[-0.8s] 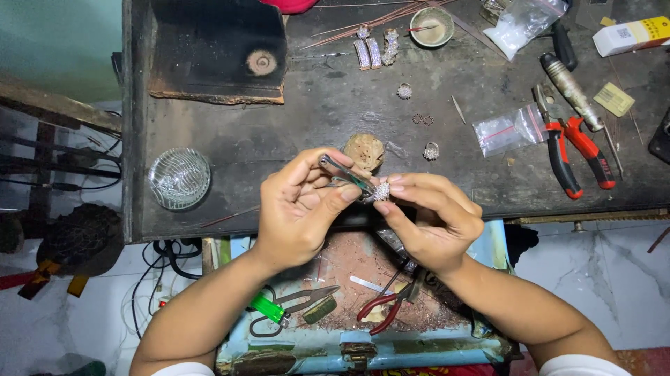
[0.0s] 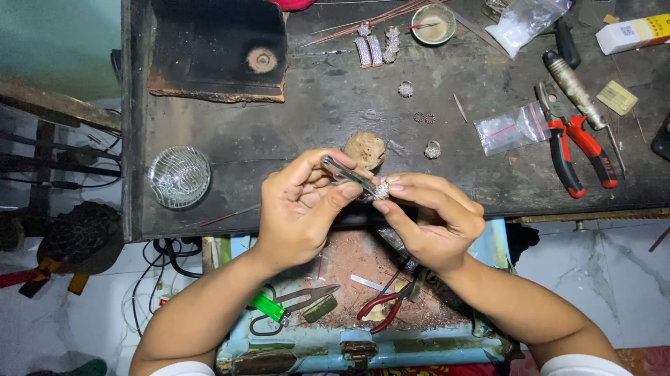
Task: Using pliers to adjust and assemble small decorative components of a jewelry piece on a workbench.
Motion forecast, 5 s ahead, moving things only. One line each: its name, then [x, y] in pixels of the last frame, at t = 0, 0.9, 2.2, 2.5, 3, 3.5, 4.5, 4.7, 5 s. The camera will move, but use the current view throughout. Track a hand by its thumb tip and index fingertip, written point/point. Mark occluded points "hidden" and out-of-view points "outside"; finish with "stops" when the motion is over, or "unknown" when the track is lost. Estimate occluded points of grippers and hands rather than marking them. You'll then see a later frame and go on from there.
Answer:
right hand: [377, 200]/[391, 193] [377, 208]/[392, 201] [375, 208]/[389, 209] [373, 207]/[388, 210] [379, 207]/[395, 199] [378, 203]/[391, 200] [378, 205]/[394, 205] stops

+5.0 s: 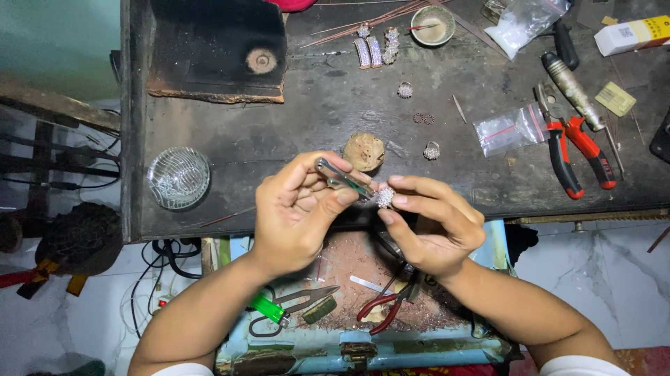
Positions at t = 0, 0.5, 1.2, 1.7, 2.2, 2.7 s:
metal nail clipper: [343, 178] [350, 184] [349, 185] [346, 184] [316, 145] [309, 149]
jeweled cluster ring: [384, 196] [385, 196] [384, 196] [381, 198] [406, 212] [412, 216]
left hand: [354, 190]/[352, 167] [360, 199]/[355, 169] [361, 197]/[357, 173] [356, 188]/[355, 175] [337, 160]/[312, 108] [306, 157]/[291, 116]
right hand: [379, 207]/[395, 205] [379, 206]/[398, 199] [380, 206]/[397, 201] [377, 208]/[393, 203] [411, 222]/[410, 203] [427, 225]/[427, 201]

